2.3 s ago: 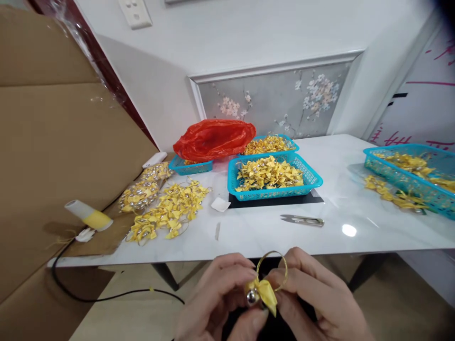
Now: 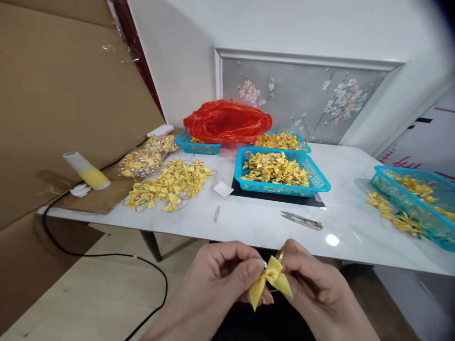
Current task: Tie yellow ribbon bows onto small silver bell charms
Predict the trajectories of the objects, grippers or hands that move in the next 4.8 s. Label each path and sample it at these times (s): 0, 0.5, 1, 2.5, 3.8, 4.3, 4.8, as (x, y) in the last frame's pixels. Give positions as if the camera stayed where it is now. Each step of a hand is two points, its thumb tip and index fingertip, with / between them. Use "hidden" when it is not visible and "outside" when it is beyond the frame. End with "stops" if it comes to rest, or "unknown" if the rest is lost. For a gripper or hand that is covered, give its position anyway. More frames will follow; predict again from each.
yellow ribbon bow with silver bell and gold loop: (270, 275) (270, 275) (270, 273) (259, 258) (252, 255) (252, 259) (259, 268)
left hand: (263, 258)/(264, 279) (271, 258)/(270, 278) (270, 259)/(273, 274) (260, 270)/(257, 268) (257, 253)/(249, 266) (247, 251)/(244, 262) (254, 257)/(253, 272)
right hand: (272, 273)/(265, 289) (277, 271)/(267, 290) (274, 269)/(267, 288) (276, 269)/(264, 276) (258, 263)/(251, 280) unknown

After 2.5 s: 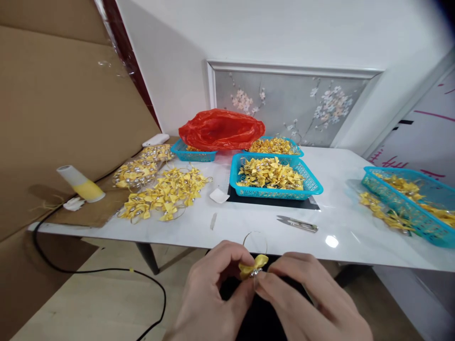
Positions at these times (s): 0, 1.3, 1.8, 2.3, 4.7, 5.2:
yellow ribbon bow with silver bell and gold loop: (255, 266) (248, 263) (249, 267) (255, 276) hidden (265, 280)
left hand: (257, 278)/(254, 277) (253, 261)/(246, 275) (244, 259)/(242, 271) (250, 265)/(250, 280) unknown
right hand: (272, 276)/(260, 284) (254, 271)/(248, 288) unknown

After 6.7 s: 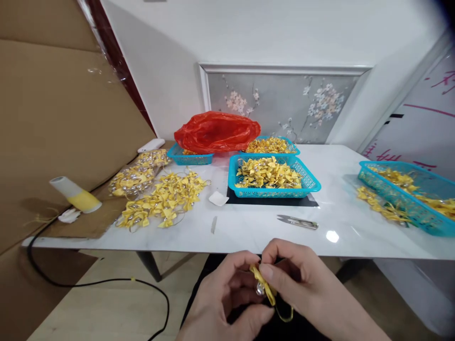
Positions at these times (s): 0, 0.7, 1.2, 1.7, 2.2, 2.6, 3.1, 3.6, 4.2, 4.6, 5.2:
yellow ribbon bow with silver bell and gold loop: (262, 283) (268, 294) (266, 303) (268, 302) (267, 297) (260, 287) (262, 290) (262, 291) (263, 284) (261, 282) (252, 281)
left hand: (270, 306)/(267, 268) (268, 287)/(265, 290) (268, 290)/(262, 297) (268, 291)/(266, 296) (269, 287)/(265, 301) (257, 277)/(255, 269) (270, 295)/(264, 284) (271, 305)/(257, 264) (269, 298)/(253, 251) (259, 283)/(250, 257) (252, 277)/(256, 259)
right hand: (254, 263)/(266, 280) (261, 268)/(272, 283) (277, 227)/(282, 230) (279, 229)/(285, 235) (273, 224)/(275, 236) (285, 244)/(274, 262) (265, 274)/(280, 310) (267, 269)/(275, 304) (268, 263)/(271, 296) (270, 272)/(274, 311) (252, 278)/(245, 271)

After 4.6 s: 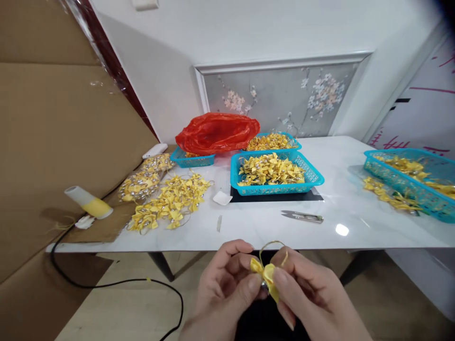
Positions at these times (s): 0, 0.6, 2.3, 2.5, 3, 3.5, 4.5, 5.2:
yellow ribbon bow with silver bell and gold loop: (264, 275) (256, 274) (252, 269) (251, 269) (252, 269) (253, 268) (254, 264) (260, 266)
left hand: (262, 276)/(253, 252) (255, 271)/(260, 254) (268, 291)/(267, 293) (256, 279)/(259, 289) (251, 270)/(252, 282) (255, 272)/(253, 283) (256, 264)/(257, 273) (259, 261)/(254, 273)
right hand: (273, 265)/(279, 302) (256, 271)/(249, 266) (264, 278)/(254, 291) (273, 269)/(254, 273) (276, 269)/(259, 277) (275, 270)/(259, 274) (268, 262)/(260, 278) (279, 245)/(275, 258)

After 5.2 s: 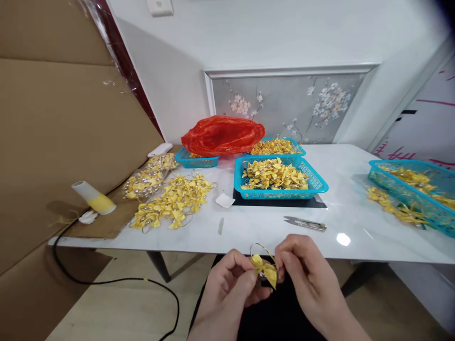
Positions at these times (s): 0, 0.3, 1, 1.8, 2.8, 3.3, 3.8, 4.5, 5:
yellow ribbon bow with silver bell and gold loop: (264, 270) (257, 263) (264, 276) (257, 273) (268, 298) (277, 315) (262, 292) (269, 297) (271, 298)
metal thread snips: (306, 224) (306, 224) (306, 224) (306, 224) (306, 224) (306, 224) (307, 225) (294, 278) (289, 280)
left hand: (263, 265)/(257, 277) (264, 267)/(256, 278) (270, 264)/(248, 272) (256, 262)/(241, 280) unknown
right hand: (283, 250)/(279, 263) (275, 270)/(259, 280) (279, 263)/(272, 237) (289, 243)/(285, 241) (299, 244)/(298, 251) (261, 246)/(256, 252) (315, 225)/(307, 221) (295, 263)/(301, 294) (284, 266)/(293, 298)

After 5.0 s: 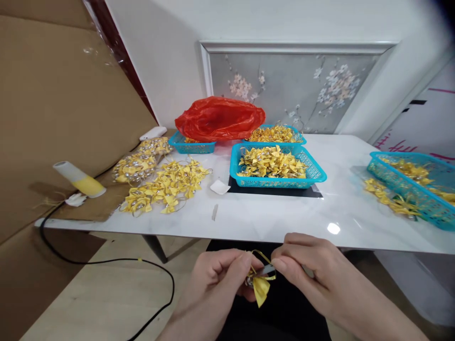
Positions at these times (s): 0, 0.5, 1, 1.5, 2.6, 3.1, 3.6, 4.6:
yellow ribbon bow with silver bell and gold loop: (258, 285) (260, 286) (257, 288) (260, 289) (238, 305) (172, 244) (140, 215) hidden
metal thread snips: (277, 267) (277, 268) (276, 270) (276, 272) (300, 221) stops
left hand: (257, 252)/(268, 275) (261, 257)/(270, 282) (259, 254)/(266, 283) (259, 257)/(266, 291) unknown
right hand: (274, 254)/(280, 284) (273, 256)/(281, 285) (274, 258)/(280, 286) (273, 258)/(282, 288) (242, 280)/(234, 281) unknown

